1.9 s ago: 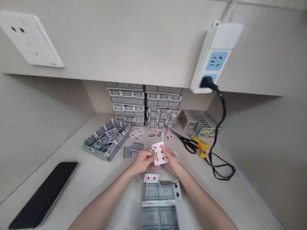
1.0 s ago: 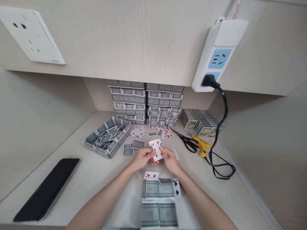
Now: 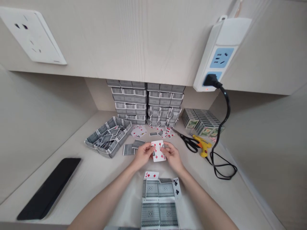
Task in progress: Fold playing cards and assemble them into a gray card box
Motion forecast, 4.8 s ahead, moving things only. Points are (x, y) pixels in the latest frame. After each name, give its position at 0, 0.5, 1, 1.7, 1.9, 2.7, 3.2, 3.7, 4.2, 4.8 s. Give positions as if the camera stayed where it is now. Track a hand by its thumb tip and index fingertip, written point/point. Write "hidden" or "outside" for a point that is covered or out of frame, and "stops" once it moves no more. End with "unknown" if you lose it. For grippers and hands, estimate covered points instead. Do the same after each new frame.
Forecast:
eight of diamonds playing card: (158, 151) (157, 152) (156, 152) (157, 155) (158, 155) (158, 159) (155, 156) (154, 157) (155, 159) (154, 146)
left hand: (156, 148)/(156, 148) (153, 147)/(155, 145) (153, 146)/(154, 147) (152, 148)/(155, 148) (152, 148)/(156, 150) (154, 151)/(158, 154) (157, 147)/(157, 149) (157, 146)/(157, 149) (157, 149)/(157, 153) (154, 147)/(152, 145)
right hand: (161, 149)/(161, 144) (162, 147)/(161, 147) (161, 147)/(161, 147) (161, 150)/(162, 150) (161, 151)/(163, 151) (159, 150)/(159, 155) (157, 149)/(154, 151) (155, 151)/(152, 151) (156, 151)/(155, 156) (159, 149)/(159, 151)

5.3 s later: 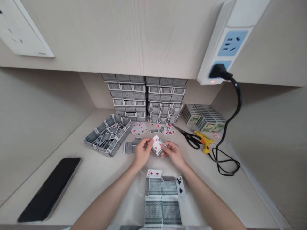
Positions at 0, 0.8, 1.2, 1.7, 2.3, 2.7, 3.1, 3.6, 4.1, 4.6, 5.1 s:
eight of diamonds playing card: (157, 145) (156, 145) (156, 147) (157, 146) (156, 146) (157, 148) (156, 148) (155, 149) (157, 152) (157, 154) (158, 155)
folded gray-backed diamond card: (158, 151) (156, 154) (156, 155) (156, 155) (156, 154) (157, 156) (155, 155) (155, 155) (156, 157) stops
left hand: (153, 142)/(154, 142) (152, 142)/(152, 142) (152, 142)/(152, 144) (152, 143)/(153, 142) (151, 143)/(153, 143) (153, 143)/(153, 144) (153, 143)/(154, 143) (152, 144)/(154, 144) (153, 145)/(156, 146) (155, 147)/(157, 148) (157, 147)/(154, 152)
right hand: (162, 146)/(162, 148) (160, 146)/(158, 144) (161, 145)/(159, 145) (162, 146)/(161, 145) (161, 146)/(158, 143) (161, 146)/(161, 146) (161, 146)/(162, 145) (160, 147)/(161, 146) (162, 144)/(155, 150) (159, 147)/(155, 153) (160, 148)/(156, 154)

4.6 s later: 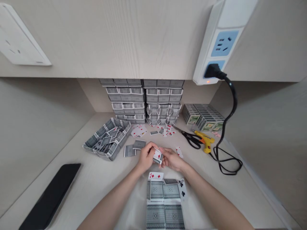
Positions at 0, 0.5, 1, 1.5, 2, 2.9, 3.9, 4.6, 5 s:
eight of diamonds playing card: (157, 156) (158, 157) (158, 155) (157, 156) (155, 156) (158, 149) (158, 149) (156, 142) (157, 150)
folded gray-backed diamond card: (157, 161) (157, 162) (158, 161) hidden hidden (160, 152) (162, 151) (168, 145) (165, 148)
left hand: (155, 149)/(157, 150) (157, 149)/(155, 154) (157, 147)/(158, 152) (158, 146)/(159, 151) (156, 144)/(158, 150) (154, 145)/(155, 141) (154, 147)/(159, 143) (155, 146)/(154, 144) (163, 157)/(160, 154)
right hand: (160, 148)/(156, 155) (160, 149)/(157, 156) (160, 149)/(158, 156) (158, 151)/(153, 149) (157, 153)/(153, 154) (160, 152)/(161, 155) (163, 148)/(160, 146) (171, 141)/(164, 145) (168, 144)/(164, 147)

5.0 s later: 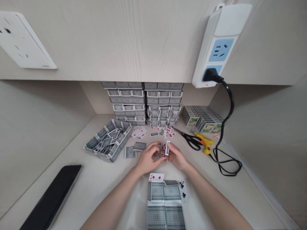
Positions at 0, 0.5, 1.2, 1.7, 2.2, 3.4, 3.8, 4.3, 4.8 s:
eight of diamonds playing card: (157, 151) (159, 152) (161, 152) (163, 152) (163, 148) (157, 149) (158, 150) (158, 148) (158, 147)
folded gray-backed diamond card: (165, 149) (162, 152) (163, 152) (164, 152) (164, 148) (159, 149) (160, 150) (159, 148) (160, 147)
left hand: (163, 158)/(160, 156) (158, 160)/(158, 157) (162, 160)/(160, 157) (165, 161)/(164, 156) (161, 153)/(161, 146) (152, 155)/(159, 143) (153, 155)/(160, 145) (152, 154)/(159, 142) (153, 154)/(159, 142)
right hand: (168, 145)/(165, 148) (163, 149)/(160, 147) (163, 149)/(161, 151) (162, 151)/(161, 149) (161, 156)/(161, 143) (162, 151)/(162, 150) (162, 150)/(164, 153) (163, 149)/(159, 150) (160, 152)/(157, 148)

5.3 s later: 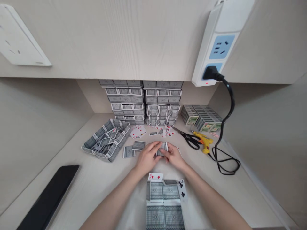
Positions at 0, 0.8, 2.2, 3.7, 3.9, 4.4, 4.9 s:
eight of diamonds playing card: (162, 149) (155, 147) (161, 152) stops
folded gray-backed diamond card: (163, 149) (157, 147) (162, 152) stops
gray folded card square: (138, 146) (138, 146) (153, 147) stops
flat gray-backed red playing card: hidden hidden hidden (146, 138) (145, 139) (144, 141) (150, 143)
small white card piece: (179, 153) (179, 153) (169, 150) hidden hidden hidden hidden
left hand: (160, 157)/(163, 144) (155, 155)/(155, 141) (156, 151)/(155, 142) (146, 146)/(145, 138) (146, 146)/(143, 137) (143, 146)/(142, 137) (148, 146)/(150, 147)
right hand: (161, 150)/(161, 149) (176, 143)/(177, 142) (172, 144)/(170, 143) (162, 158)/(161, 147) (162, 159)/(162, 147) (162, 158)/(162, 146) (163, 153)/(164, 141)

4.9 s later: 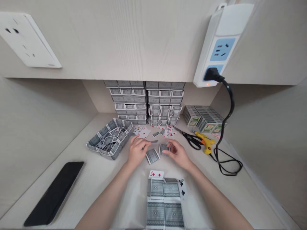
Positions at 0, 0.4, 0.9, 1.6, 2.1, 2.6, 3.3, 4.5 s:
gray folded card square: (153, 156) (153, 156) (153, 155) (152, 148) (153, 150) (154, 151) (154, 152) (153, 148)
flat gray-backed red playing card: (152, 142) (160, 148) (171, 138) (166, 143) (165, 146) (166, 148) (164, 151) (159, 145)
left hand: (149, 144)/(151, 146) (157, 152)/(161, 154) (158, 166)/(157, 144) (154, 154)/(156, 141) (155, 155)/(157, 142) (156, 157)/(160, 144) (158, 158)/(160, 145) (156, 151)/(156, 141)
right hand: (164, 152)/(166, 141) (166, 149)/(164, 140) (176, 141)/(177, 141) (171, 143)/(171, 144) (170, 146)/(170, 147) (171, 148)/(172, 151) (167, 150)/(168, 153) (168, 146)/(166, 145)

